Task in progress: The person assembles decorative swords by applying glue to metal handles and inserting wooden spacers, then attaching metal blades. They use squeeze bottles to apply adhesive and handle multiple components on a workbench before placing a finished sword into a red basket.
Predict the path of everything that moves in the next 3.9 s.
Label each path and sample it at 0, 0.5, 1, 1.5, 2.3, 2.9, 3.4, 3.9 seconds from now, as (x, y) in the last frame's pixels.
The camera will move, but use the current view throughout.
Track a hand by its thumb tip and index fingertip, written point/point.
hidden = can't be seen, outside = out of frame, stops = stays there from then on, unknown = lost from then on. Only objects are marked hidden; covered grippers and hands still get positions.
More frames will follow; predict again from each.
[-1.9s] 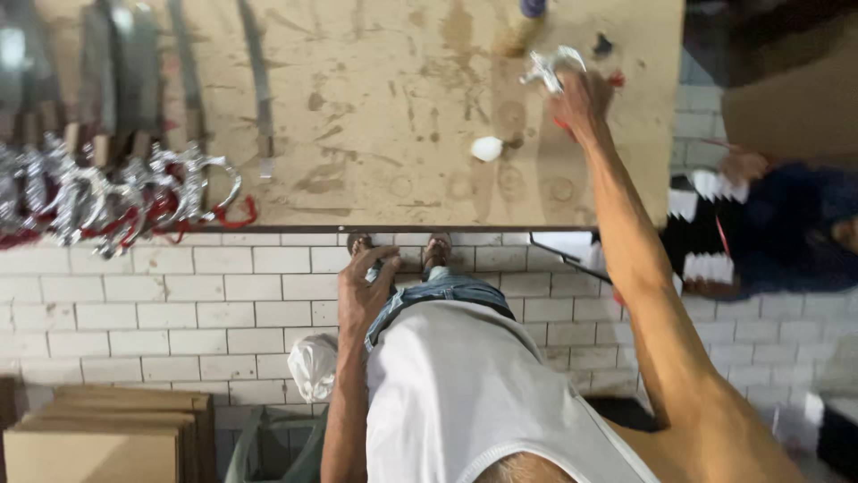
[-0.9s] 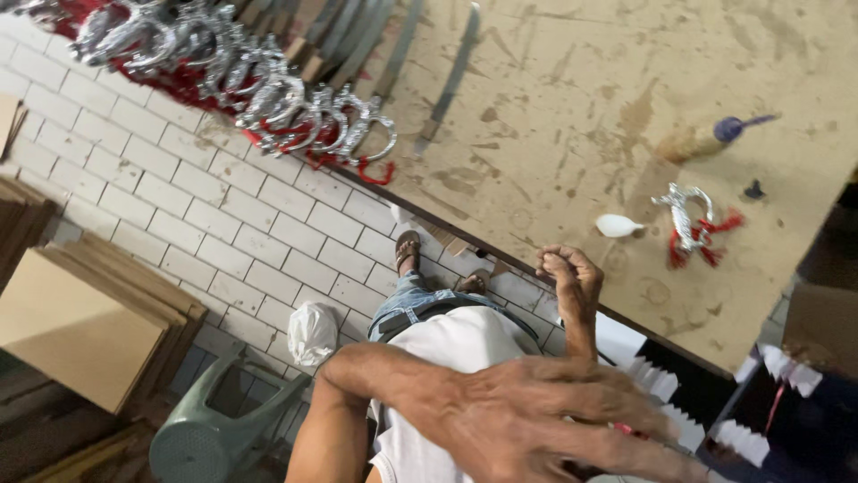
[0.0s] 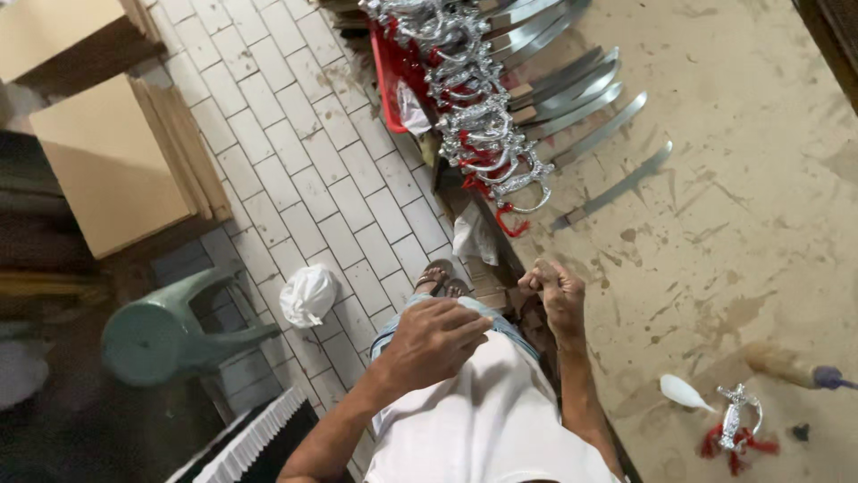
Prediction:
left hand: (488, 340)/(493, 324) (400, 300)/(398, 284) (231, 234)/(229, 217) (270, 146)/(278, 138) (287, 96)/(295, 98) (279, 122)/(287, 124) (264, 109)/(276, 117) (357, 31)/(355, 19)
right hand: (539, 263)/(530, 270) (461, 255)/(459, 243) (369, 208)/(381, 200) (387, 132)/(403, 139) (441, 59)/(462, 52) (411, 115)/(429, 119) (422, 138)/(440, 140) (417, 129)/(439, 135)

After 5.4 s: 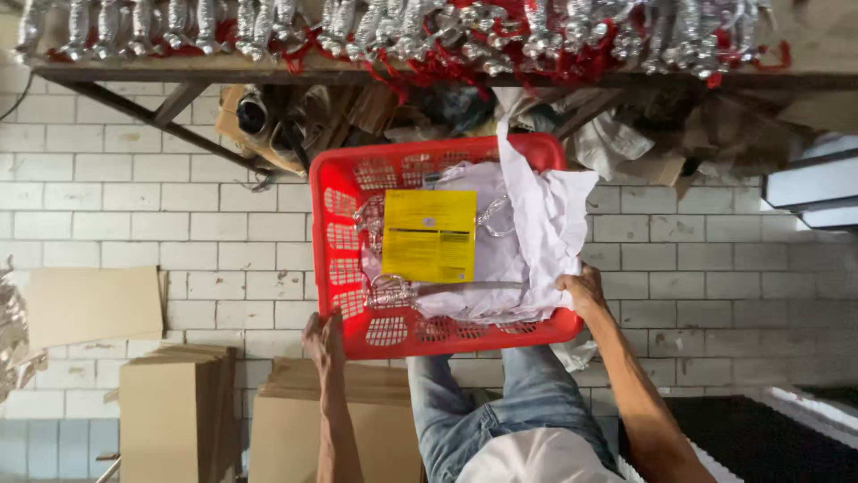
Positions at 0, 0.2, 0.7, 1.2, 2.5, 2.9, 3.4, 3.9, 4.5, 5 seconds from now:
red plastic basket: (445, 247) (505, 250) (734, 290) outside outside outside outside outside outside outside
left hand: (337, 300)/(335, 316) (385, 280)/(378, 294) (567, 269)/(550, 270) outside outside outside outside outside outside outside
right hand: (553, 276)/(554, 274) (615, 302)/(615, 302) (850, 416)/(850, 399) outside outside outside outside outside outside outside

